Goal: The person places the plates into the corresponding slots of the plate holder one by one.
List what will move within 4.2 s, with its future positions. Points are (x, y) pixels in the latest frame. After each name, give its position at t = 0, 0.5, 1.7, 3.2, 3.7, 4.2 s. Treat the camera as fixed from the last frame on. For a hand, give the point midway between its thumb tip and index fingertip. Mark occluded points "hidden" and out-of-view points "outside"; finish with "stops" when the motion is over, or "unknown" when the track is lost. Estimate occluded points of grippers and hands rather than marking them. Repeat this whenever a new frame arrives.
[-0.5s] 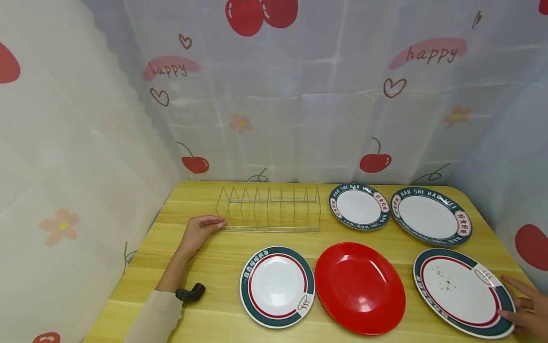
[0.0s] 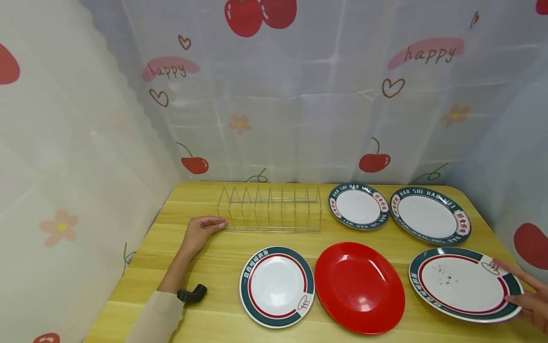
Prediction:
white plate with green rim and red ring: hidden (459, 254) (354, 215) (252, 189) (239, 192) (240, 198)

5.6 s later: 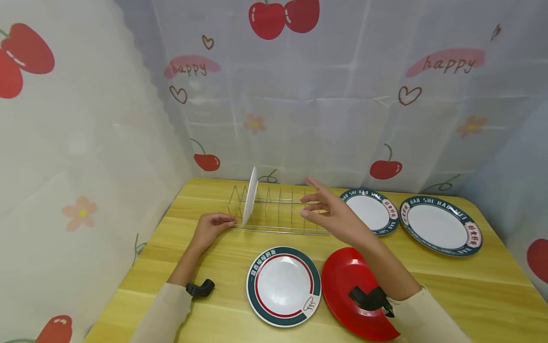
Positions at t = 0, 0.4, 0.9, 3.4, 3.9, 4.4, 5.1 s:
large plate with lettered green rim: (440, 226) (440, 226) (440, 226) hidden (447, 227) (453, 226) (459, 211)
right hand: (305, 195) (335, 201) (381, 194) unknown

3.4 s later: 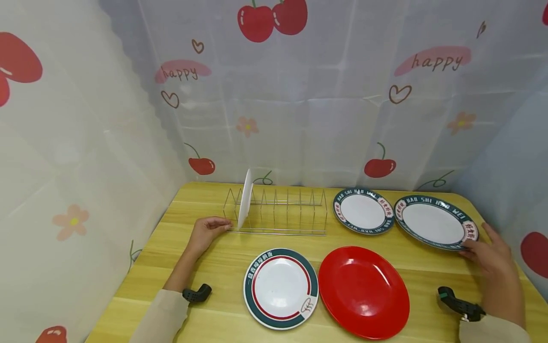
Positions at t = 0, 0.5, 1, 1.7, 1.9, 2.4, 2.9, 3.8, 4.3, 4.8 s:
large plate with lettered green rim: hidden (441, 223) (447, 222) (452, 207) (449, 203) (431, 195) (408, 191) (369, 193) (332, 200) (296, 198)

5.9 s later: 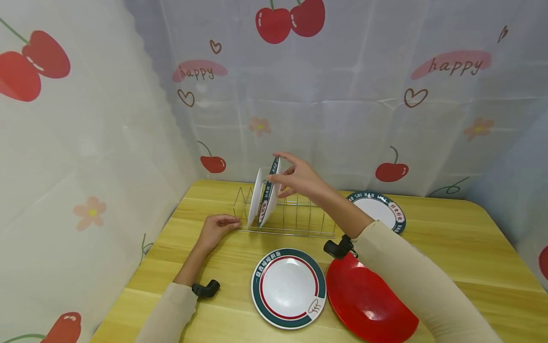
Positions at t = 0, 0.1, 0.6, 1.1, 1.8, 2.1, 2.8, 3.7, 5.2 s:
red plate: (367, 301) (367, 301) (367, 301) (367, 301) (367, 301) (367, 301) (367, 301) (367, 301) (382, 289)
right hand: (272, 166) (271, 165) (264, 174) (265, 174) (302, 194) (330, 203) (378, 236) (391, 247) (399, 262)

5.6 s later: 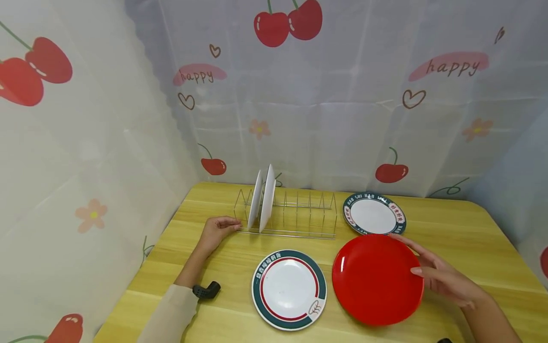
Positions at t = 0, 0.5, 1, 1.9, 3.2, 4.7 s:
red plate: (378, 279) (377, 264) (365, 238) (315, 200) (283, 191) (281, 198)
right hand: (404, 250) (410, 236) (404, 210) (340, 180) (288, 169) (310, 194)

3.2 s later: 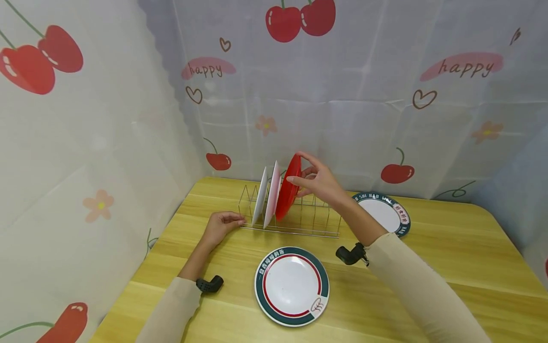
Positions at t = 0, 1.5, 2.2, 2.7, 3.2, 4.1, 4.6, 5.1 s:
right hand: (295, 166) (316, 192) (373, 189) (402, 191) (416, 203) (412, 214) (408, 221) (408, 222)

